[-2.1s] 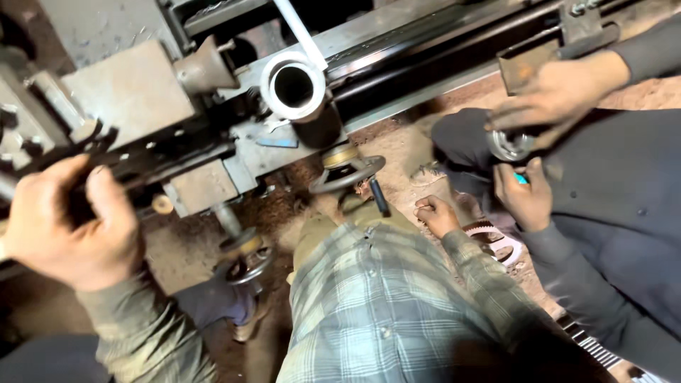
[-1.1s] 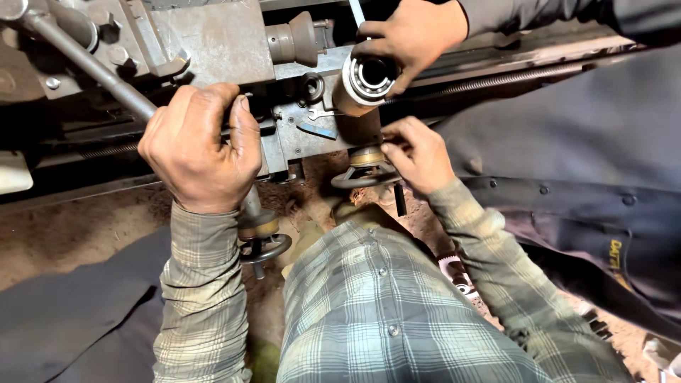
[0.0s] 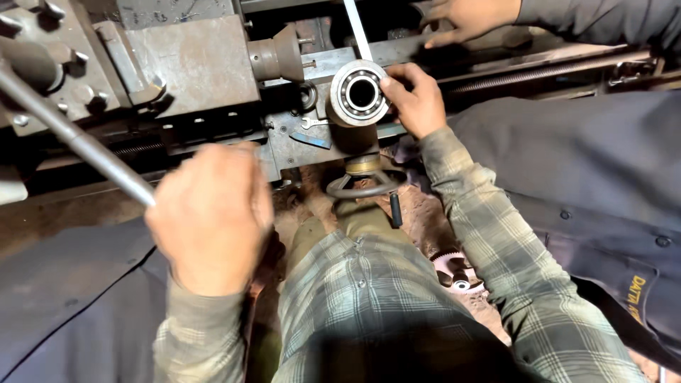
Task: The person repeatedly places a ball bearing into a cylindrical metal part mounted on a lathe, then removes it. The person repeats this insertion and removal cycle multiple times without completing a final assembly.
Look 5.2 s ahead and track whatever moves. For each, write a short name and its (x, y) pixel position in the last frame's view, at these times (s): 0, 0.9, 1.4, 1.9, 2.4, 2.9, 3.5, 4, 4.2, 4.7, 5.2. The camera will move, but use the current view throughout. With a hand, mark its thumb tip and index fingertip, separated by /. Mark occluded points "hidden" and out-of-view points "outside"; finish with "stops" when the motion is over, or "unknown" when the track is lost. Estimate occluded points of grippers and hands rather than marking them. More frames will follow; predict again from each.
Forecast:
cylindrical metal housing: (354, 102) (354, 108) (355, 109) (351, 110) (353, 107) (353, 107) (353, 106) (339, 100) stops
left hand: (264, 165)/(257, 150) (335, 105)/(324, 88) (339, 102)/(329, 88) (371, 139)/(322, 81) (361, 128)/(327, 80) (361, 132)/(326, 79) (359, 132)/(325, 78) (358, 184)/(347, 152) (234, 206)/(220, 195) (181, 130)/(165, 125) (182, 117)/(165, 117)
right hand: (386, 79)/(390, 69) (369, 96)/(378, 83) (364, 100)/(380, 84) (365, 90)/(369, 61) (354, 116)/(354, 107) (354, 113)/(353, 104) (353, 113)/(352, 104) (351, 110)/(352, 101) (347, 108)/(348, 100) stops

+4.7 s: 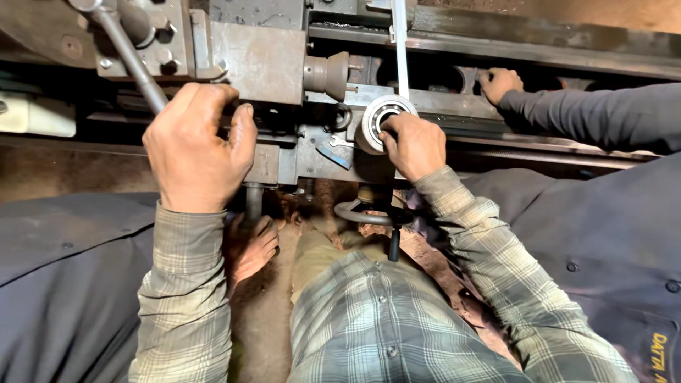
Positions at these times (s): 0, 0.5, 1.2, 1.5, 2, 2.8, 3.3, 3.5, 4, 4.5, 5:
steel ball bearing: (390, 122) (389, 120) (393, 111) (398, 97) (398, 94) (399, 94) (398, 97) (396, 96) (396, 98) stops
left hand: (241, 108)/(229, 101) (245, 98)/(232, 95) (254, 93)/(241, 92) (262, 71)/(253, 59) (256, 61)/(248, 52) (265, 57)/(256, 52) (257, 61)/(248, 58) (255, 60)/(246, 58) (250, 58)/(244, 53) (246, 62)/(239, 57) (245, 60)/(236, 56)
right hand: (380, 134)/(384, 130) (380, 134)/(384, 127) (394, 126)/(395, 116) (397, 110)/(401, 103) (392, 107)/(396, 100) (396, 108)/(400, 97) (384, 117)/(395, 96) (382, 117)/(394, 98) (383, 118)/(392, 99) (382, 118)/(391, 98) (387, 114)/(387, 103)

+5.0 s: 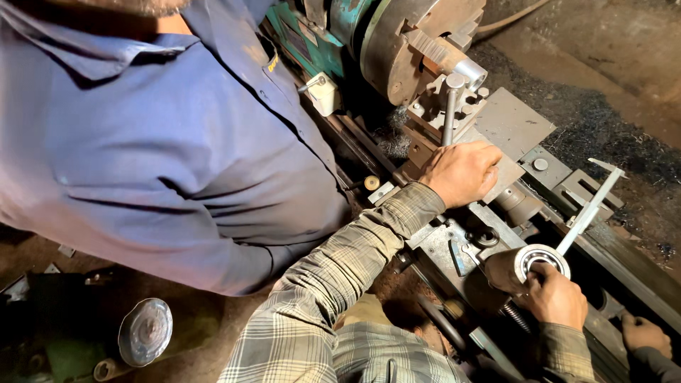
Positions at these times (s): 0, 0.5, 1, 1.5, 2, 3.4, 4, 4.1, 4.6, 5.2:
cylindrical metal housing: (515, 270) (515, 270) (515, 270) (515, 270) (523, 279) (547, 317) (474, 310) (460, 310) (335, 310) (365, 323)
left hand: (495, 169)/(491, 164) (494, 169)/(492, 163) (493, 167)/(492, 162) (481, 173)/(479, 166) (487, 182)/(479, 181) (506, 295)/(509, 294) (424, 312)/(425, 302) (412, 310)/(412, 302) (304, 323)/(307, 313) (326, 332)/(330, 328)
right hand: (529, 274)/(534, 267) (528, 275)/(533, 268) (527, 272)/(535, 267) (505, 279)/(560, 250) (524, 293)/(551, 259) (581, 333)/(602, 315) (503, 324)/(512, 291) (484, 320)/(493, 288) (347, 311)/(355, 281) (379, 331)/(391, 297)

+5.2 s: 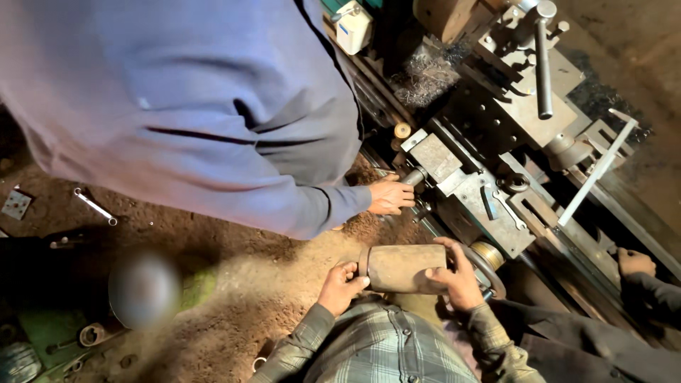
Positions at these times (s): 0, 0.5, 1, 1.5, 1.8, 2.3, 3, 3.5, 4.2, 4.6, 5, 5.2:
cylindrical metal housing: (404, 268) (402, 281) (410, 284) (443, 272) (459, 289) (513, 271) (492, 271) (463, 273) (456, 279) (471, 282) (471, 287) (472, 291)
left hand: (364, 280)/(367, 276) (374, 262)/(381, 262) (381, 267)/(381, 262) (448, 239)/(444, 234) (500, 259)/(474, 252) (439, 256)/(441, 274) (454, 246)/(456, 245) (431, 249)/(435, 253) (425, 250)/(433, 260) (442, 248)/(451, 258) (440, 250)/(449, 259) (440, 255)/(449, 264)
right hand: (428, 273)/(434, 242) (422, 284)/(424, 249) (433, 286)/(436, 257) (493, 267)/(467, 256) (482, 278)/(453, 257) (537, 294)/(511, 252) (529, 304)/(533, 246) (493, 299)/(506, 254) (474, 301)/(522, 270) (478, 306)/(541, 277) (480, 315)/(541, 285) (488, 317)/(540, 288)

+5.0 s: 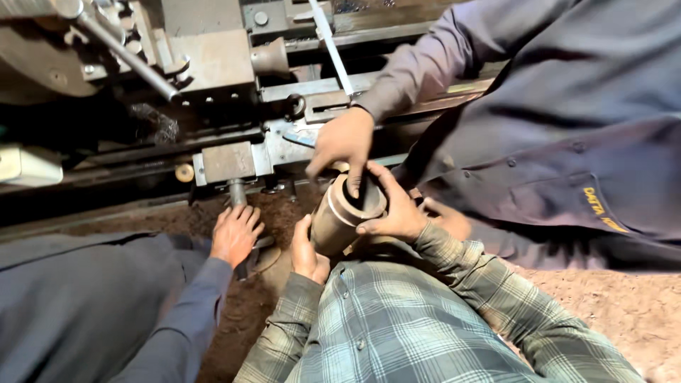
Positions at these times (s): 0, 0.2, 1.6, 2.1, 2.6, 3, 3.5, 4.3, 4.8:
cylindrical metal housing: (345, 215) (347, 218) (350, 208) (367, 166) (349, 185) (351, 205) (346, 229) (366, 224) (378, 211)
left hand: (306, 217)/(321, 211) (308, 221)/(324, 215) (317, 216)/(329, 211) (335, 177)/(343, 180) (308, 202)/(320, 197) (304, 209)/(320, 207) (312, 202)/(330, 194) (324, 194)/(338, 188) (331, 190)/(339, 185)
right hand: (360, 233)/(367, 164) (362, 232)/(368, 166) (369, 211)/(370, 195) unknown

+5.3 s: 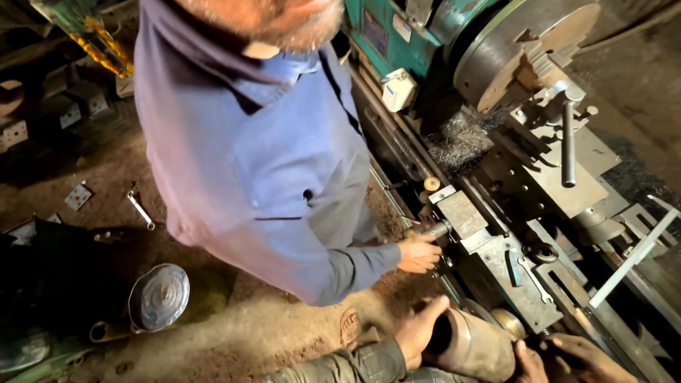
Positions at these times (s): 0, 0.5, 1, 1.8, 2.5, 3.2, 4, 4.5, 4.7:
cylindrical metal housing: (470, 345) (483, 332) (487, 337) (481, 343) (517, 342) (597, 297) stops
left hand: (441, 300)/(438, 304) (434, 277)/(439, 288) (433, 292)/(445, 298) (427, 296)/(444, 307) (464, 295)/(470, 299) (402, 247)/(408, 243) (404, 255)/(412, 253) (403, 256)/(411, 253) (401, 249)/(408, 243)
right hand: (550, 355)/(532, 332) (529, 346)/(539, 338) (522, 345)/(550, 336) (497, 377)/(552, 332) (551, 360)/(584, 339) (578, 315)/(598, 283) (602, 306)/(609, 308) stops

